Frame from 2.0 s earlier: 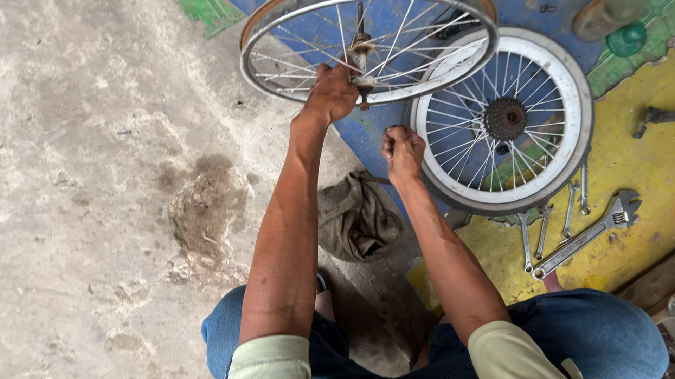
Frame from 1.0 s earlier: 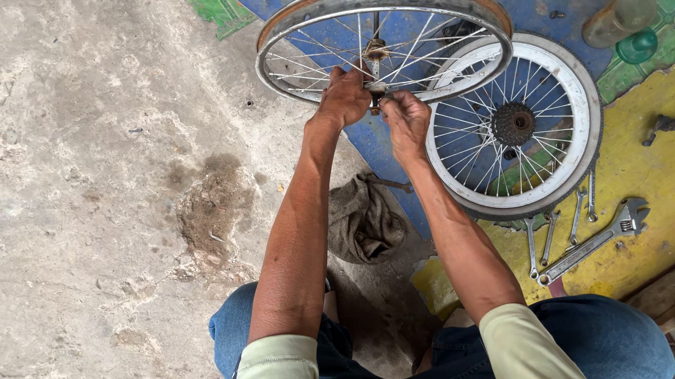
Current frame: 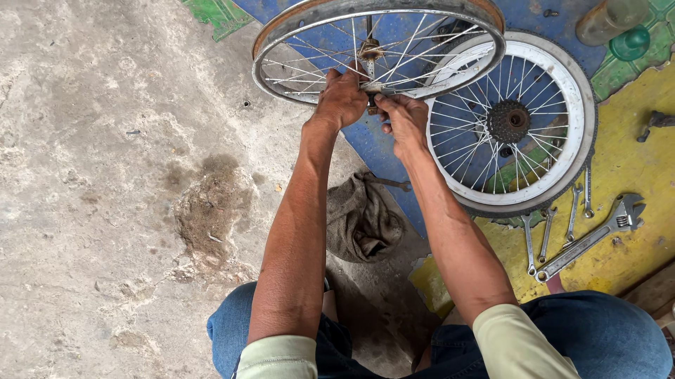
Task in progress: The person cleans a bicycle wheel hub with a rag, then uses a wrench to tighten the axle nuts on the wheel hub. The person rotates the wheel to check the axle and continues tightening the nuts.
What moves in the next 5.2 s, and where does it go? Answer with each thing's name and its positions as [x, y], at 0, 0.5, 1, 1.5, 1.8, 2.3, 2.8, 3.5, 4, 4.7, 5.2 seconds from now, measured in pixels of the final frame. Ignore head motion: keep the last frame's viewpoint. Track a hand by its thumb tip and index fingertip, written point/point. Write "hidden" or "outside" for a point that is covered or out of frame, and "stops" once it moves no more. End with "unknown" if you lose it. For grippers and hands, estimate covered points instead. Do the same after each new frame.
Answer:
left hand: [359, 97]/[364, 73] [356, 96]/[363, 74] [358, 88]/[357, 75] [370, 88]/[366, 74] [372, 86]/[368, 74] [370, 90]/[369, 81] [366, 86]/[364, 80] [368, 85]/[366, 76] [365, 88]/[365, 77] [369, 84]/[366, 72] [373, 85]/[363, 73]
right hand: [375, 97]/[377, 102] [387, 103]/[393, 111] [384, 96]/[395, 93] [381, 99]/[388, 95] [386, 93]/[391, 94] [393, 93]/[394, 96] [448, 74]/[448, 76] [389, 89]/[390, 90] [420, 82]/[420, 81] [364, 135]/[354, 132] [291, 184]/[303, 181]

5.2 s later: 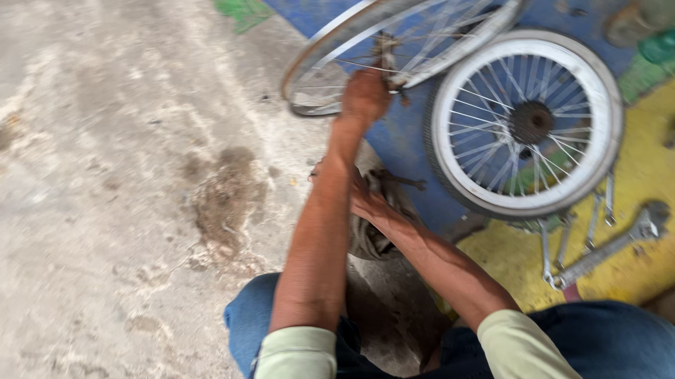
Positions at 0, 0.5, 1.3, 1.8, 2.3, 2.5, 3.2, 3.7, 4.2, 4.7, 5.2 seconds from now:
rusty spoked bicycle wheel without tire: [399, 51] [427, 45] [396, 45] [394, 45] [391, 45] [388, 44] [392, 48] [394, 50] [397, 54] [397, 57] [393, 48]
left hand: [394, 83]/[384, 70] [406, 88]/[408, 65] [384, 82]/[382, 75] [384, 83]/[384, 72] [383, 85]/[381, 75] [381, 84]/[379, 77] [384, 89]/[382, 82] [384, 92]/[384, 84] [381, 93]/[387, 83] [384, 95]/[387, 87] [383, 85]/[381, 77]
right hand: [308, 178]/[320, 176] [276, 191]/[264, 151] [330, 201]/[335, 196] [392, 87]/[395, 85] [389, 91]/[390, 97] [391, 103]/[391, 102] [397, 91]/[395, 93] [459, 80]/[454, 83] [402, 94]/[400, 96] [398, 105]/[397, 109] [361, 203]/[364, 203]

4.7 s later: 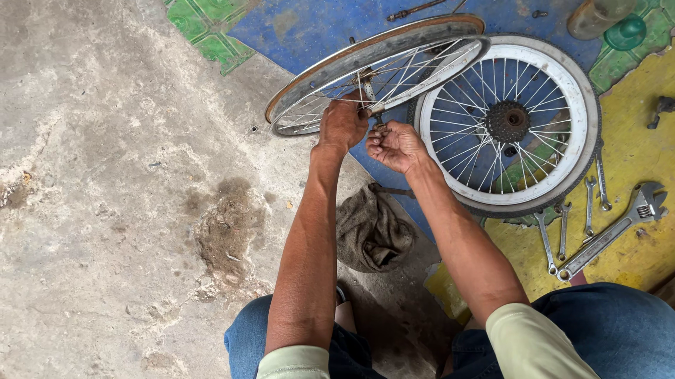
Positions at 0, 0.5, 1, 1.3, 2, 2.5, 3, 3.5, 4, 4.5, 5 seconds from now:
rusty spoked bicycle wheel without tire: [372, 77] [367, 69] [361, 65] [365, 65] [366, 68] stops
right hand: [378, 120]/[378, 124] [357, 217]/[361, 217] [340, 206]/[351, 202] [381, 104]/[377, 108] [392, 102]/[394, 104] [422, 105]/[415, 119] [347, 215]/[351, 217] [387, 108]/[378, 116] [403, 99]/[406, 104] [389, 114]/[377, 125] [379, 108]/[381, 112]

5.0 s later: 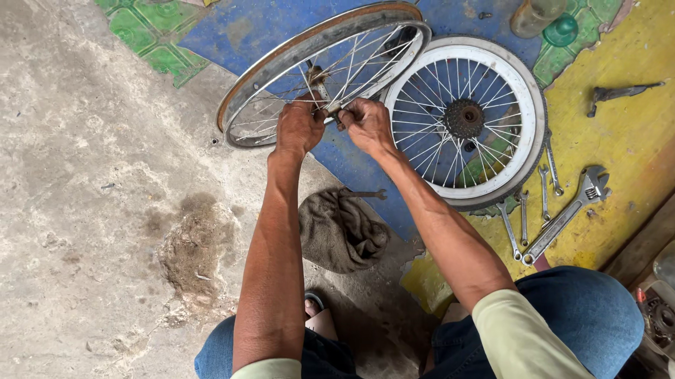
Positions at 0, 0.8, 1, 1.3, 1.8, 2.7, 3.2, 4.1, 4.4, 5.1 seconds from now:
right hand: [339, 111]/[342, 115] [368, 100]/[363, 102] [354, 108]/[353, 110] [341, 118]/[345, 119] [340, 149]/[339, 152] [339, 120]/[347, 114] [342, 115]/[343, 121] [379, 94]/[382, 97] [342, 115]/[342, 118] [338, 145]/[344, 148]

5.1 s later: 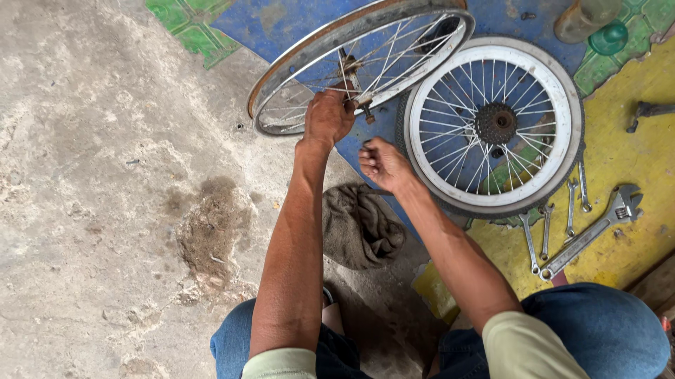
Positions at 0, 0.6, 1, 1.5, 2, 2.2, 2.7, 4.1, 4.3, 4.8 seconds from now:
right hand: [364, 140]/[370, 143] [370, 110]/[370, 113] [372, 107]/[374, 111] [345, 170]/[355, 172] [351, 112]/[357, 121] [355, 119]/[356, 122] [385, 105]/[386, 106] [314, 173]/[319, 177] [313, 171]/[313, 175] [340, 219]/[346, 228]

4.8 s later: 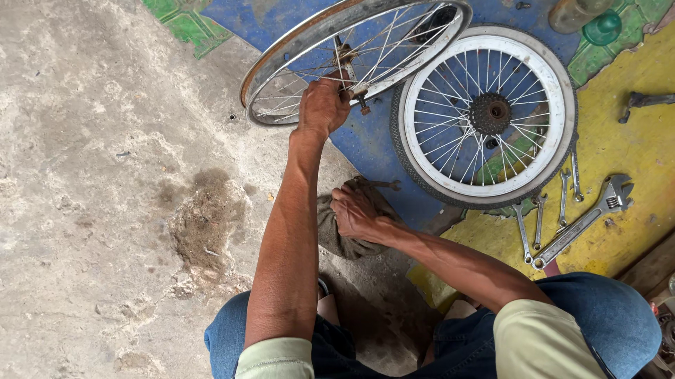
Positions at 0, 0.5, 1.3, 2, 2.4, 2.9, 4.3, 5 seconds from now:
rusty spoked bicycle wheel without tire: [352, 58] [351, 54] [356, 67] [351, 91] [347, 145] [349, 144] [353, 142] [342, 140]
left hand: [349, 95]/[349, 88] [348, 94]/[348, 85] [347, 101]/[351, 91] [335, 94]/[342, 82] [323, 109]/[330, 110] [326, 123]/[333, 113] [328, 157]/[330, 154] [319, 150]/[318, 152]
right hand: [334, 210]/[341, 219] [338, 226]/[349, 217] [377, 177]/[396, 173] [407, 141]/[407, 136] [406, 232]/[389, 221] [396, 141]/[392, 139] [394, 145]/[393, 136] [405, 158]/[404, 119]

